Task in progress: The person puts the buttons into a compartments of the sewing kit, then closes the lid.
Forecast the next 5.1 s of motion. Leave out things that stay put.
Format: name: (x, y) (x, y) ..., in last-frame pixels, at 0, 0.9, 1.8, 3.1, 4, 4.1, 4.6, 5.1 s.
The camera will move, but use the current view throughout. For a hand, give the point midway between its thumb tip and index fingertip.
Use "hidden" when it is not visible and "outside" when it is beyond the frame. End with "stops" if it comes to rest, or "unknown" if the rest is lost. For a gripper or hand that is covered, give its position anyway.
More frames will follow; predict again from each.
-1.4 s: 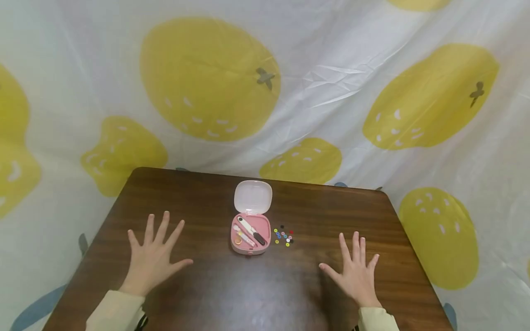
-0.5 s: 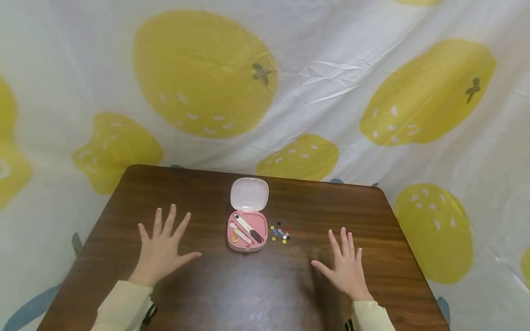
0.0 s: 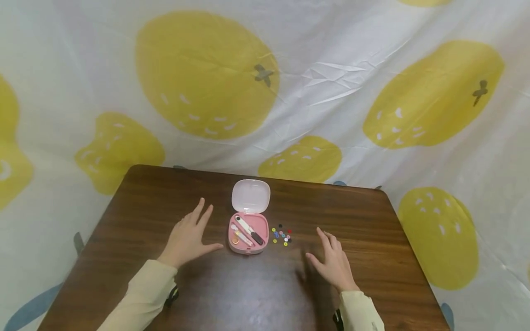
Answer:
left hand: (223, 222) (244, 225) (248, 229) stops
right hand: (312, 236) (296, 239) (290, 241) (288, 239) (287, 240) (287, 241) (281, 232) (269, 229)

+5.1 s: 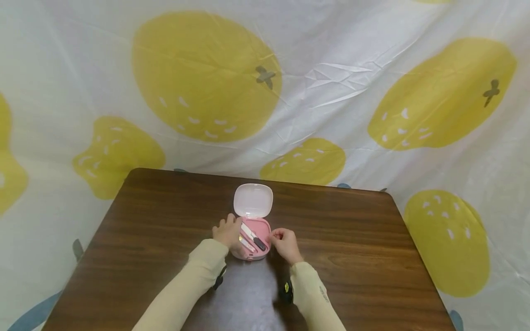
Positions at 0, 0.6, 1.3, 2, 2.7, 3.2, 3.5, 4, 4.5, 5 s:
right hand: (272, 233) (269, 234) (281, 231) (285, 241) (280, 242) (280, 241) (281, 242) (281, 242) (274, 232) (267, 230)

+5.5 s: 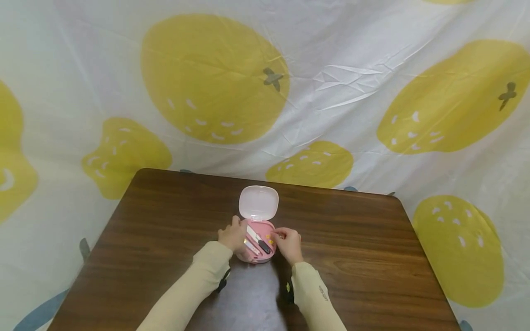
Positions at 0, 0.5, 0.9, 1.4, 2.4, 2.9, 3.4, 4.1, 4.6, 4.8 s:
right hand: (275, 229) (290, 235) (290, 241) (288, 238) (288, 240) (288, 240) (289, 241) (280, 234) (275, 233) (276, 231)

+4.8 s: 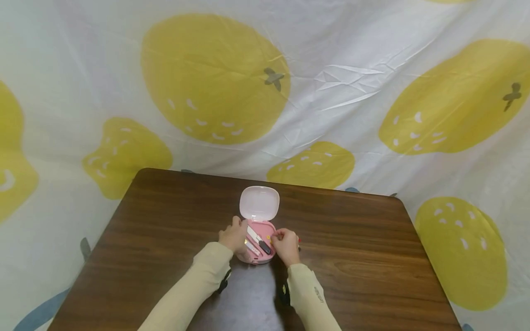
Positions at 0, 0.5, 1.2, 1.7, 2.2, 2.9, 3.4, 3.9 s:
right hand: (276, 232) (284, 230) (299, 243) stops

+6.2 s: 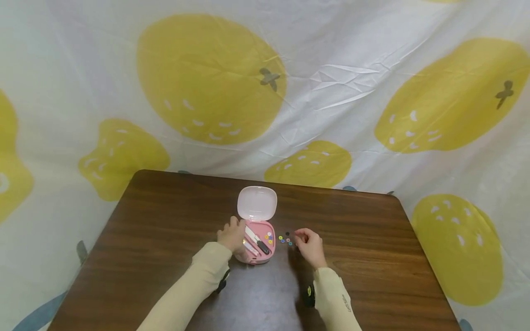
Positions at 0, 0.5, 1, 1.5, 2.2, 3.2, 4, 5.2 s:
black button: hidden hidden (299, 248) (299, 249) (299, 249) (296, 249) (278, 234) hidden
right hand: (297, 232) (298, 243) (299, 244) (299, 245) (299, 244) (298, 247) (282, 232) (269, 230)

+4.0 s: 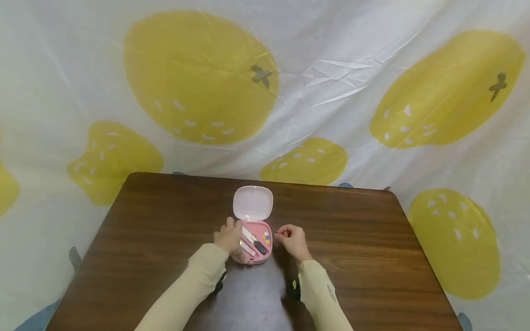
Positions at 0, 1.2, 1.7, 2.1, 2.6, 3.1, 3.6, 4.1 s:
black button: (276, 234) hidden hidden (263, 236) stops
right hand: (279, 231) (267, 230) (267, 226) (285, 230) (298, 239) stops

